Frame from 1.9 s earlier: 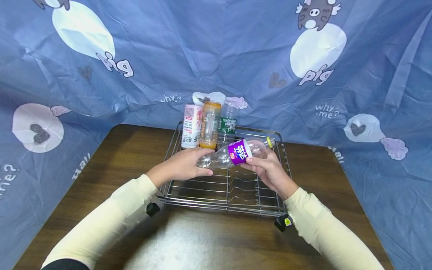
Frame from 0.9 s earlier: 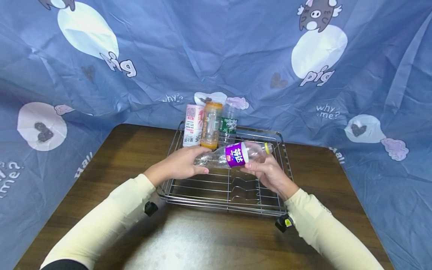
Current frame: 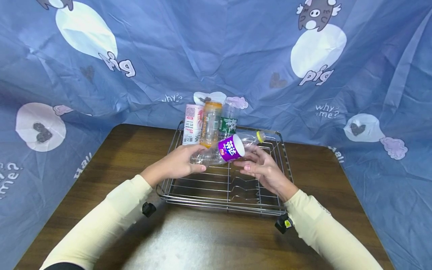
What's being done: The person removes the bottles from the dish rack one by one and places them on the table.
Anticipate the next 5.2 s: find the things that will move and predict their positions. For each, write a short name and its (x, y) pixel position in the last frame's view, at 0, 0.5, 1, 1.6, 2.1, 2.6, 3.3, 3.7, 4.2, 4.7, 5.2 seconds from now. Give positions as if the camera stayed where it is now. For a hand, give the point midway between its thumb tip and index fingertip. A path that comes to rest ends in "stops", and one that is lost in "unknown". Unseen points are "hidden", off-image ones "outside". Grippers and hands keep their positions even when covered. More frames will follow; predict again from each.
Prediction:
clear bottle with purple label: (227, 150) (223, 146) (218, 146) (216, 143) (210, 138) (208, 137) (204, 133) (198, 131) (189, 128) (180, 126) (172, 124)
left hand: (206, 158) (203, 157) (199, 156) (199, 158) (197, 157) (195, 155) (192, 152) (188, 148) (184, 147) (180, 145) (174, 142)
right hand: (240, 155) (239, 155) (239, 155) (240, 160) (241, 163) (241, 163) stops

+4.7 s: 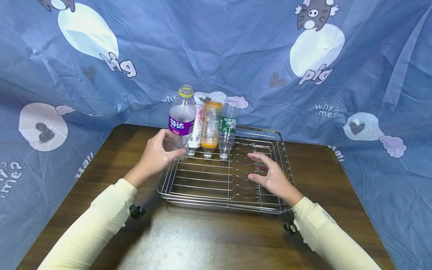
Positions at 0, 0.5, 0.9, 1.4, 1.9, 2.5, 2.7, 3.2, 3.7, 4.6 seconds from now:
clear bottle with purple label: (181, 126) (172, 124) (168, 124) (163, 123) (158, 121) (156, 121) (155, 121) (154, 122) (153, 124) (152, 127)
left hand: (181, 144) (174, 141) (172, 141) (168, 141) (164, 140) (162, 140) (162, 140) (161, 140) (159, 140) (159, 143)

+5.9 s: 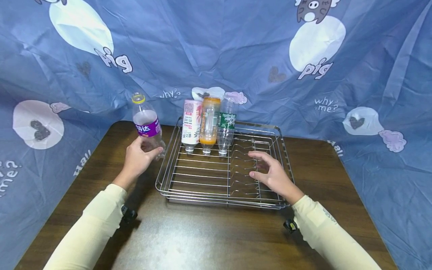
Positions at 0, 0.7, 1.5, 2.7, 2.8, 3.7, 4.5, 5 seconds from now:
clear bottle with purple label: (149, 128) (149, 129) (150, 135) (155, 137) (155, 137) (154, 139) (155, 143) (153, 144)
left hand: (159, 144) (159, 145) (159, 149) (161, 153) stops

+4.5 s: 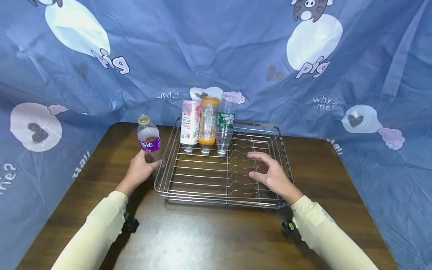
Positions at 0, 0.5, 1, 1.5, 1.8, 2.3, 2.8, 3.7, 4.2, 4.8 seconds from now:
left hand: (159, 156) (158, 155) (144, 144) (144, 142) (144, 139) (143, 131) (144, 121) (173, 126) (188, 132) (198, 136)
right hand: (244, 163) (245, 163) (244, 164) (245, 163) (246, 163) (246, 162) (246, 160) (247, 157) (249, 157) (254, 158)

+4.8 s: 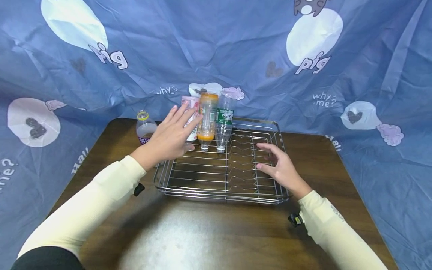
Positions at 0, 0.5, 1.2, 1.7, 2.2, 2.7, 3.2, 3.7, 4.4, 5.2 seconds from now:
left hand: (197, 133) (202, 135) (207, 136) (210, 135) (220, 133) (222, 133) (223, 132) stops
right hand: (253, 154) (255, 154) (259, 156) (259, 156) (264, 156) (266, 157) (267, 158) (268, 160) stops

